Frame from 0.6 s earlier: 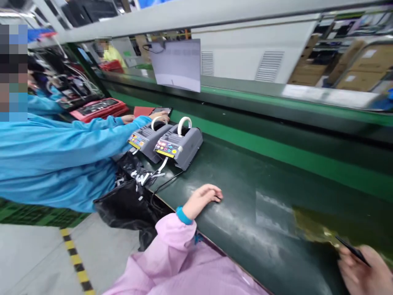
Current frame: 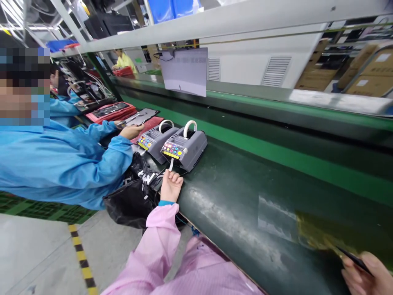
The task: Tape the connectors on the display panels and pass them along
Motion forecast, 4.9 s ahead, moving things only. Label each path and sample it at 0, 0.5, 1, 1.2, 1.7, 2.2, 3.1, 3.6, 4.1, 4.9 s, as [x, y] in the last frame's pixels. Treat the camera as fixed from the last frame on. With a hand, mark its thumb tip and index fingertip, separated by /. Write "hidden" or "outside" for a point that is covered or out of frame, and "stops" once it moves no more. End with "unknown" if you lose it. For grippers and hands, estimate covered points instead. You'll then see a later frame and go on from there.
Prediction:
black tweezers: hidden hidden [365, 263] [373, 250] [347, 209] [341, 211] stops
white tape strip: [171, 165] [168, 166] [197, 167] [238, 169] [278, 155] [276, 161] [279, 162] stops
small yellow tape piece: hidden hidden [332, 245] [334, 224] [315, 188] [313, 192] stops
left hand: [164, 168]/[169, 165] [158, 168]/[168, 174] [196, 170]/[191, 178] [227, 171]/[222, 174] [271, 170]/[264, 164] [267, 170]/[263, 168] stops

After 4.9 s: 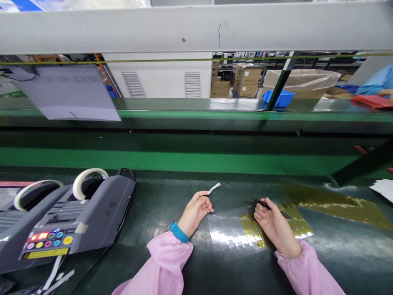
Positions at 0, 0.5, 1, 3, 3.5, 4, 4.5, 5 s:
black tweezers: [271, 208] [275, 214] [270, 211] hidden [257, 191] [263, 195] [288, 172] [305, 156]
white tape strip: [214, 188] [219, 193] [218, 195] hidden hidden [212, 187] [213, 188] [216, 185]
display panel with flex cable: hidden hidden hidden [339, 148] [339, 148] [339, 148] [339, 148] [332, 154]
red bubble wrap sleeve: hidden hidden hidden [341, 153] [341, 153] [341, 153] [341, 153] [327, 156]
small yellow tape piece: [249, 199] hidden hidden hidden [239, 184] hidden hidden hidden

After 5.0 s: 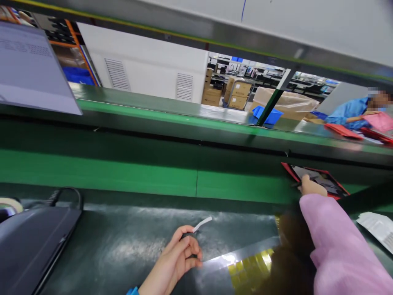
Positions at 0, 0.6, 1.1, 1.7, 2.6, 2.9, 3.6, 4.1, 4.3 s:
black tweezers: [298, 184] outside hidden outside outside outside outside outside outside
white tape strip: [203, 223] [262, 242] outside outside outside outside outside outside outside
display panel with flex cable: [316, 179] [274, 214] [186, 285] outside outside outside outside outside outside
red bubble wrap sleeve: [314, 183] [243, 181] outside outside outside stops
left hand: [190, 237]/[193, 230] [264, 252]/[299, 277] outside/[106, 273] outside outside outside outside unknown
right hand: [288, 176]/[291, 172] [328, 200]/outside unknown

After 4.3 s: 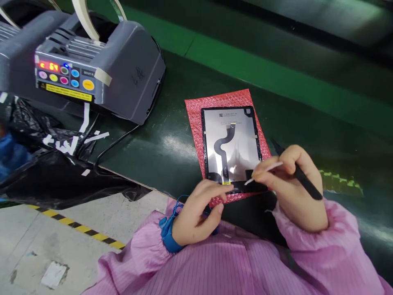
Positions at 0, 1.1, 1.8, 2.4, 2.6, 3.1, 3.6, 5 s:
black tweezers: [298, 172] [233, 132] [271, 123] [333, 73] [346, 122] outside [327, 180] [313, 189]
white tape strip: [263, 173] [216, 152] [211, 146] hidden hidden hidden hidden hidden
white tape strip: [86, 117] [86, 117] [86, 117] [86, 117] [86, 117] [89, 117] [264, 183] [243, 139]
display panel with flex cable: [233, 149] [233, 149] [232, 146] [302, 25] stops
red bubble wrap sleeve: [230, 145] [230, 145] [226, 145] [296, 29] stops
small yellow tape piece: hidden hidden hidden hidden hidden hidden [293, 165] [270, 169]
left hand: [222, 205]/[239, 188] [223, 184]/[225, 173] [224, 187]/[223, 168] [205, 177]/[210, 169] [138, 143]/[145, 143] [97, 119]/[101, 132] [248, 197]/[262, 183] [253, 177]/[246, 151]
right hand: [253, 177]/[286, 178] [209, 140]/[232, 129] [245, 125]/[265, 120] [323, 67]/[338, 74] [333, 107]/[337, 117] [392, 155]/[346, 150] [310, 170]/[304, 172] [292, 178]/[295, 181]

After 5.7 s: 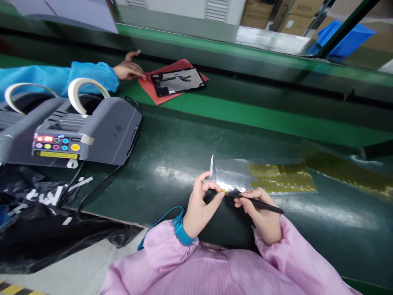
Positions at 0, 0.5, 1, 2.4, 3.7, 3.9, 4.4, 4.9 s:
black tweezers: [256, 202] [290, 176] [300, 175] [273, 162] [275, 161] [274, 161] [289, 157] [338, 126]
white tape strip: [212, 165] [205, 164] [193, 163] [205, 130] [212, 134] [211, 135] [211, 135] [203, 131]
small yellow tape piece: [225, 192] [266, 162] [276, 159] [247, 159] [249, 157] [248, 157] [272, 140] hidden
left hand: [221, 193]/[211, 174] [215, 188]/[205, 174] [206, 188]/[195, 174] [201, 159]/[207, 137] [214, 154]/[214, 140] [210, 151]/[214, 140] [207, 149]/[212, 141] [204, 143]/[205, 137]
right hand: [238, 199]/[242, 200] [283, 168]/[281, 175] [297, 165]/[291, 169] [265, 156]/[263, 164] [267, 154]/[265, 162] [267, 154]/[264, 162] [283, 147]/[276, 150] [322, 127]/[340, 123]

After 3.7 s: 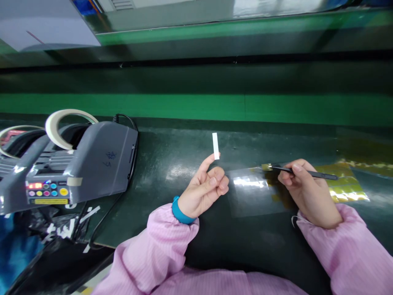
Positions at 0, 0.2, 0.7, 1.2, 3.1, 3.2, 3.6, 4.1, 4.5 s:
black tweezers: [304, 172] [302, 172] [325, 164] outside [312, 86] [292, 95] [253, 142] [384, 169] [308, 209]
white tape strip: [216, 146] [215, 147] [216, 144] [207, 138] [194, 133] [189, 140] [132, 148] [139, 130] [161, 152]
display panel with flex cable: hidden hidden outside outside [263, 83] [250, 89] [197, 162] [275, 167] [241, 197]
red bubble wrap sleeve: hidden hidden outside outside [248, 115] [230, 121] [166, 136] [210, 182] [216, 213]
small yellow tape piece: [266, 167] [265, 167] [296, 142] hidden hidden hidden hidden hidden hidden
left hand: [219, 180]/[218, 156] [214, 175]/[218, 157] [210, 170]/[216, 157] [206, 161]/[208, 150] [241, 160]/[200, 137] [244, 160]/[197, 138] [186, 143]/[141, 141] [187, 159]/[155, 134] [188, 183]/[166, 159]
right hand: [292, 165]/[289, 171] [292, 164]/[288, 171] [314, 152]/[303, 153] [371, 109]/outside [288, 94]/[300, 93] [269, 101]/[282, 101] [225, 141]/[251, 132] [318, 165]/[350, 159] [275, 197]/[298, 200]

